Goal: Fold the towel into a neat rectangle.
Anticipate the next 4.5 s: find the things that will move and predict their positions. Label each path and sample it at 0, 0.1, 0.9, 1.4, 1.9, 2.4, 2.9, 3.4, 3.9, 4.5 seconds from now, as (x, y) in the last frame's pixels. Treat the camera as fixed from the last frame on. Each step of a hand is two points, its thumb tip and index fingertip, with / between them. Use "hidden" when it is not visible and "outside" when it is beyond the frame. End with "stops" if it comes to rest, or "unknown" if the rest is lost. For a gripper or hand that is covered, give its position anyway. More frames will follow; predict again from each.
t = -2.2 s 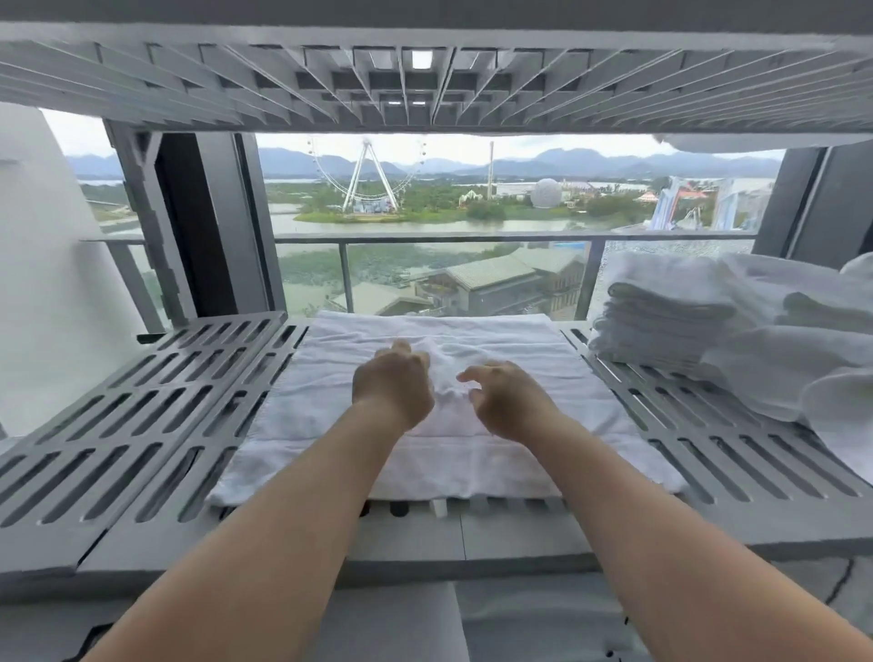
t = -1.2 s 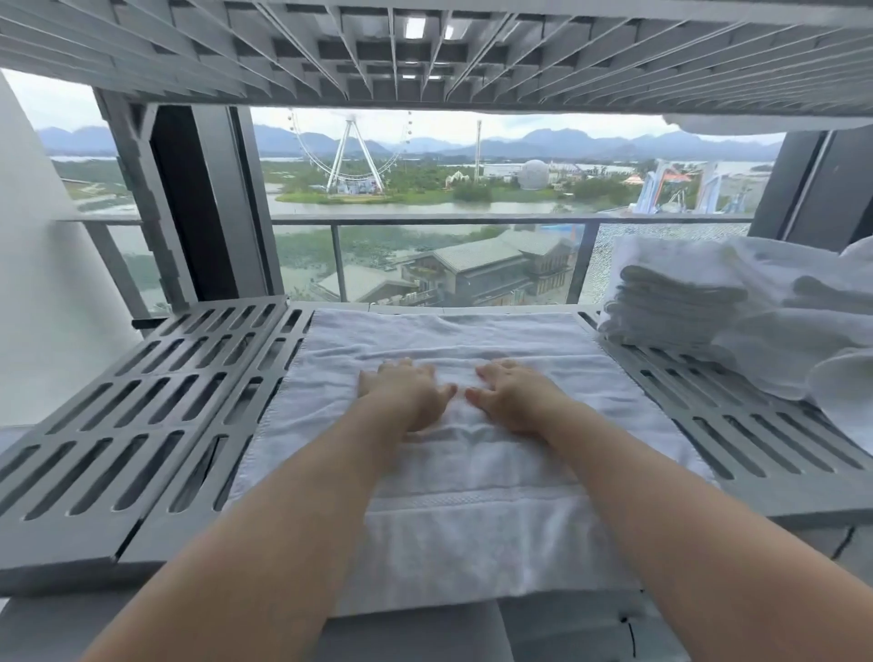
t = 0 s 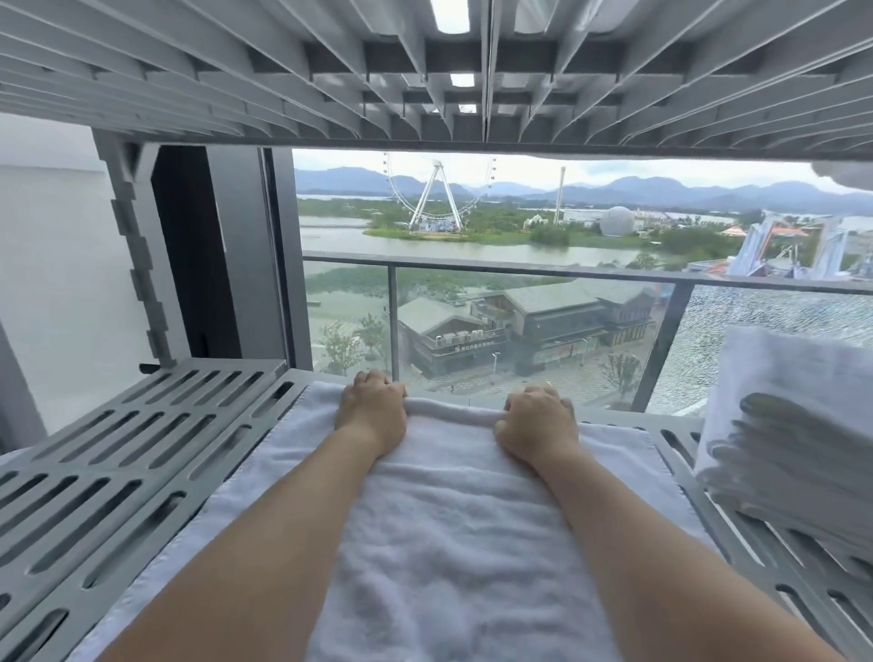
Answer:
white hand towel: (450, 539) (451, 537) outside outside outside outside outside outside outside outside
left hand: (399, 401)/(401, 400) (400, 396)/(400, 398) (304, 481)/(310, 492) (258, 592)/(301, 586) (263, 592)/(294, 597) (266, 591)/(294, 625) (373, 536)/(362, 478) (325, 503)/(303, 481) outside/(342, 597) outside
right hand: (508, 420)/(513, 414) (509, 414)/(513, 411) (574, 529)/(587, 529) outside/(674, 644) outside/(679, 654) outside (551, 590)/(584, 535) (560, 607)/(620, 559) outside outside

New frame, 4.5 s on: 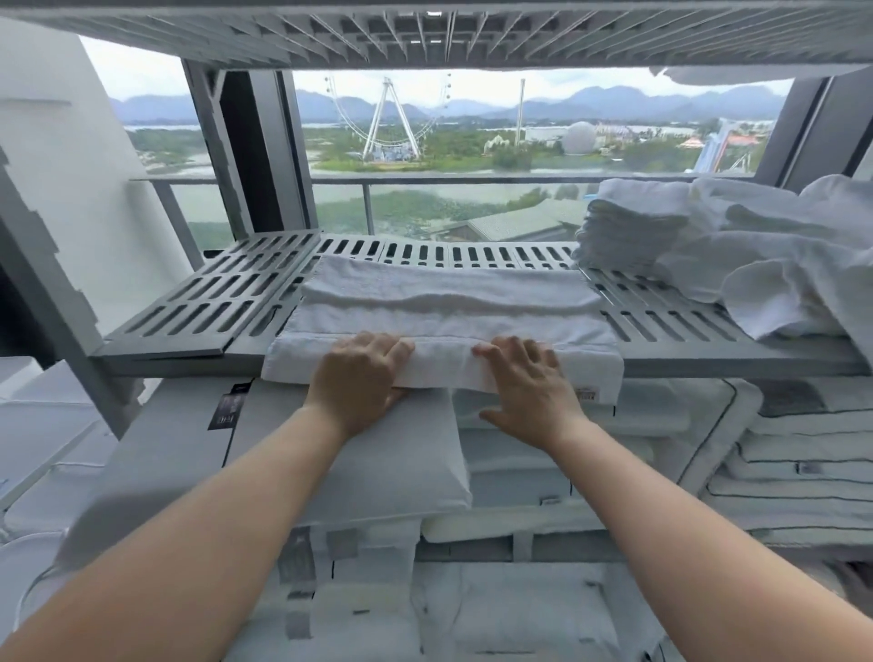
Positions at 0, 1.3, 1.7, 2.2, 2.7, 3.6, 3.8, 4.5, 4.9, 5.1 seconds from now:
white hand towel: (447, 325) (453, 293) (447, 298) (423, 294) (439, 293) (453, 285) (448, 283) (372, 288) (373, 287) (383, 275)
left hand: (392, 404)/(397, 356) (392, 258)/(411, 255) (424, 243)/(418, 257) (491, 263)/(485, 267) (508, 272)/(500, 271) (467, 267)/(460, 272) (473, 281)/(463, 268) (325, 231)/(349, 260) (308, 226)/(336, 251) (292, 195)/(319, 213)
right hand: (483, 416)/(481, 352) (542, 265)/(543, 264) (524, 260)/(533, 272) (531, 256)/(544, 275) (543, 240)/(558, 262) (545, 245)/(539, 259) (535, 216)/(528, 226) (353, 238)/(353, 234) (342, 243)/(351, 252) (345, 234)/(342, 251)

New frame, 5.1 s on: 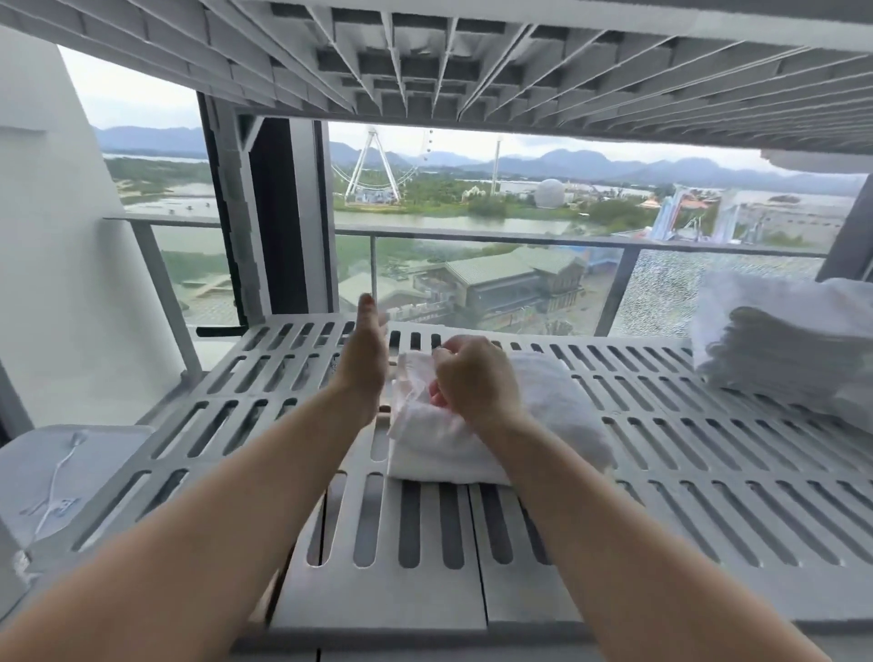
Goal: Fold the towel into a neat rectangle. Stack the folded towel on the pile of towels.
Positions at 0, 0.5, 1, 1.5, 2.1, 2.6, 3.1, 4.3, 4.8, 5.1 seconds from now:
white hand towel: (498, 420) (503, 419) (524, 433) (556, 441) (543, 445) (581, 394) (788, 284) (795, 278) (790, 272) (790, 272)
left hand: (368, 298)/(392, 314) (476, 358)/(472, 371) (494, 403)/(469, 419) (541, 449)/(513, 400) (534, 418)/(506, 380) (555, 384)/(568, 331) (777, 273)/(790, 237) (792, 284)/(770, 278) outside outside
right hand: (441, 355)/(433, 378) (422, 416)/(417, 420) (545, 415)/(554, 446) (617, 470)/(609, 441) (569, 395)/(582, 377) (612, 381)/(613, 367) (836, 269)/(860, 244) (839, 288)/(870, 282) outside outside

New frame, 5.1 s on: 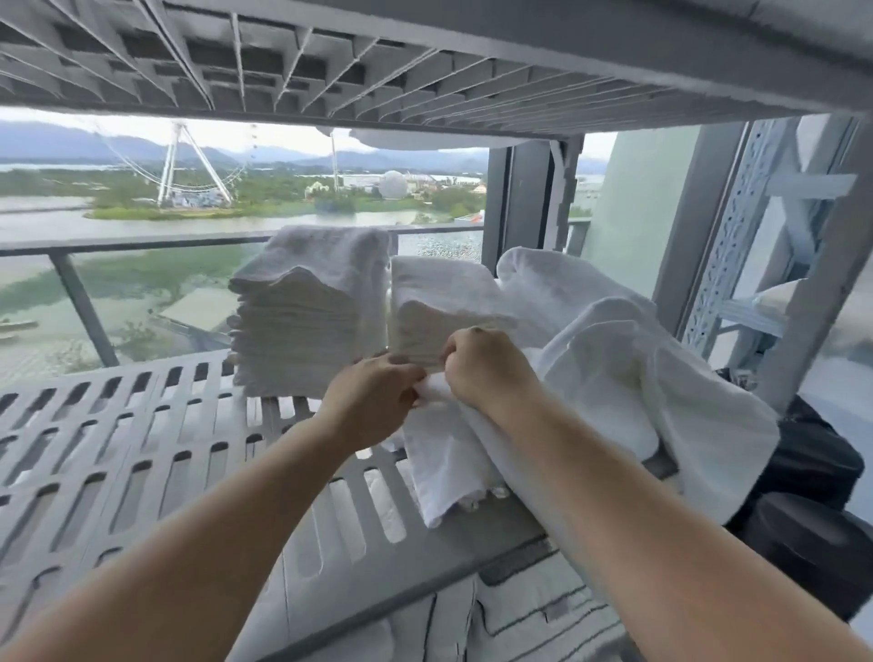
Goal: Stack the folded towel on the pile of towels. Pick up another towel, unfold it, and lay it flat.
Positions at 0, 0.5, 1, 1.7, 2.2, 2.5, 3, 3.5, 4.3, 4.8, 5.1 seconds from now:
white hand towel: (464, 437) (321, 461) outside outside outside outside outside outside outside outside outside
left hand: (411, 391)/(421, 382) (215, 351)/(222, 346) outside outside outside outside outside outside outside outside outside
right hand: (452, 354)/(448, 355) (364, 377)/(373, 385) outside outside outside outside outside outside/(9, 472) (51, 405)/(62, 386) (38, 429)/(36, 434) outside

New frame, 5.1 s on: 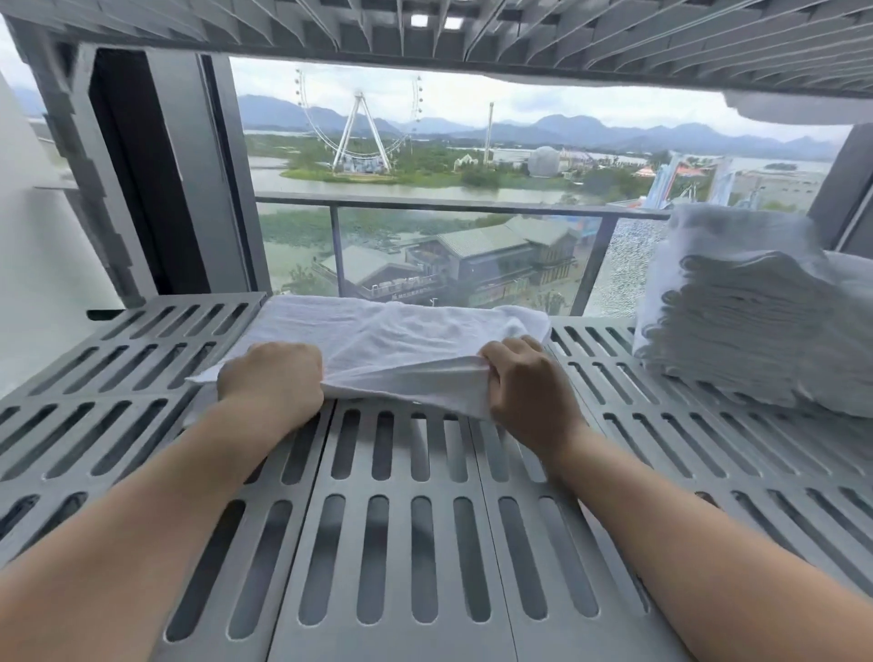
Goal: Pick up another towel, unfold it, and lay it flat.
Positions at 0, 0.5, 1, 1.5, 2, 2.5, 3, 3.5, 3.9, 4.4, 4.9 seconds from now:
white hand towel: (396, 352) (359, 370) (373, 367) (400, 370) (398, 376) (385, 380) (413, 382) (431, 387) (431, 388) (440, 391) (479, 389)
left hand: (289, 376)/(309, 374) (479, 403)/(457, 397) (458, 416)/(452, 412) (465, 411)/(464, 395) (516, 354)/(514, 368) (535, 292)/(520, 302) (601, 434)/(618, 421) (640, 447)/(633, 430) (632, 426)/(623, 426) (620, 416)/(607, 417) (573, 421)/(537, 426)
right hand: (504, 369)/(493, 371) (520, 382)/(526, 397) (525, 351)/(541, 341) (567, 335)/(562, 324) (576, 358)/(557, 341) (578, 389)/(579, 383) (607, 393)/(593, 390) (622, 383)/(617, 388) (646, 370)/(623, 394) (630, 415)/(615, 402) (623, 413)/(631, 409)

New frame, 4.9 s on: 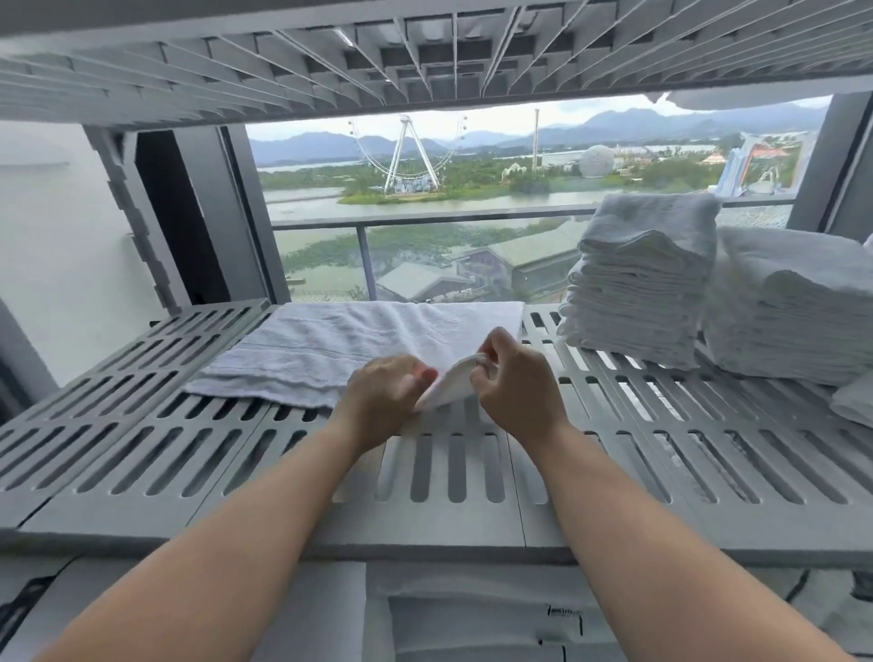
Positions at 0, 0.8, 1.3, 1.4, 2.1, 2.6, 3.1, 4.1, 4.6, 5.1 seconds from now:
white hand towel: (366, 349) (336, 357) (274, 352) (263, 352) (267, 338) (262, 337) (262, 334) (262, 333) (264, 337) (270, 357)
left hand: (436, 370)/(428, 381) (197, 369)/(209, 350) (174, 372)/(181, 377) (174, 386)/(178, 386) (176, 386)/(183, 376) (175, 365)/(180, 364) (183, 361)/(187, 333) (197, 352)/(202, 347) (199, 351)/(207, 349) (203, 334)/(210, 330)
right hand: (485, 366)/(488, 362) (420, 328)/(417, 334) (317, 330)/(313, 345) (298, 329)/(294, 343) (178, 398)/(182, 395) (195, 373)/(215, 378) (218, 360)/(224, 372) (197, 352)/(209, 358) (241, 349)/(225, 346) (320, 332)/(315, 319)

